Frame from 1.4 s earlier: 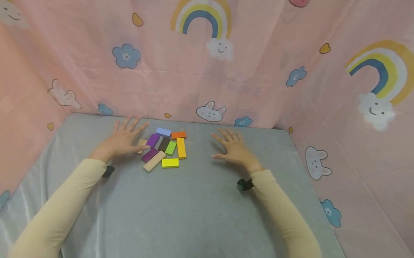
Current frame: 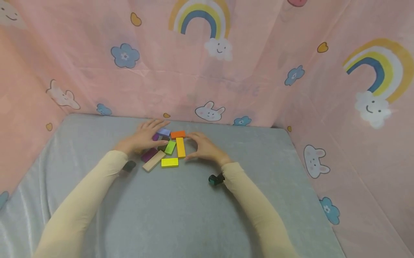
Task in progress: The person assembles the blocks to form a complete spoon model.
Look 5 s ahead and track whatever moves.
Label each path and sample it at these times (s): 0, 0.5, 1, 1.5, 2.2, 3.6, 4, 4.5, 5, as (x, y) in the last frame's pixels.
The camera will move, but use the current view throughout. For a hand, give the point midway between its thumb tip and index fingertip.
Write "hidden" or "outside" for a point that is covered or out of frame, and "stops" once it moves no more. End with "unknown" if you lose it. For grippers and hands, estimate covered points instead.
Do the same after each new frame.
long yellow-orange block: (180, 147) (180, 147) (181, 148) (180, 148) (181, 147) (211, 156) (215, 160) (214, 165) (214, 165)
right hand: (190, 148) (188, 147) (186, 147) (187, 148) (187, 147) (217, 157) (221, 160) (221, 166) (220, 166)

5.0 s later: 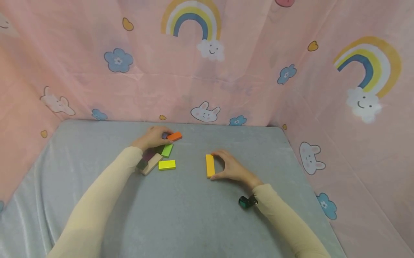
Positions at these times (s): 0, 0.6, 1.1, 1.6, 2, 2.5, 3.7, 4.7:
short orange block: (175, 136) (175, 136) (174, 136) (174, 137) (175, 137) (175, 136) (181, 136) (198, 141)
left hand: (179, 138) (180, 138) (180, 138) (180, 138) (180, 138) (180, 138) (186, 137) (202, 142)

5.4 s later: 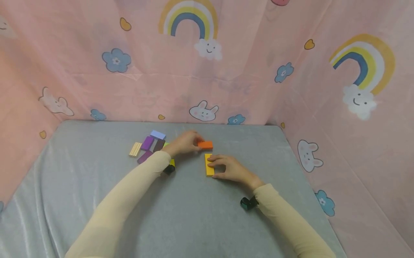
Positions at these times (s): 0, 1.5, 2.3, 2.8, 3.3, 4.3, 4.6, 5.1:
left hand: (209, 145) (211, 151) (210, 151) (201, 143) (180, 151) (173, 164) stops

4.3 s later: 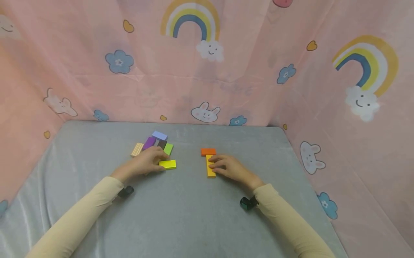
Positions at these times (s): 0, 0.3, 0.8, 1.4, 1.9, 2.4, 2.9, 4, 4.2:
long natural wood block: (151, 164) (151, 164) (151, 164) (151, 164) (151, 164) (152, 163) (151, 163) (167, 146) (172, 142)
left hand: (175, 164) (175, 164) (173, 164) (160, 162) (154, 169) (152, 169) (151, 168) (165, 150) (171, 146)

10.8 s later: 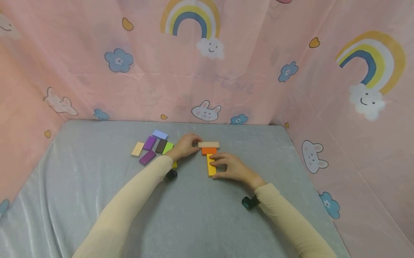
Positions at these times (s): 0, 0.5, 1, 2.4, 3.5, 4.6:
short bright yellow block: (175, 165) (175, 165) (175, 165) (169, 165) (169, 168) (189, 173)
left hand: (207, 145) (207, 145) (199, 143) (175, 164) (174, 166) (194, 172)

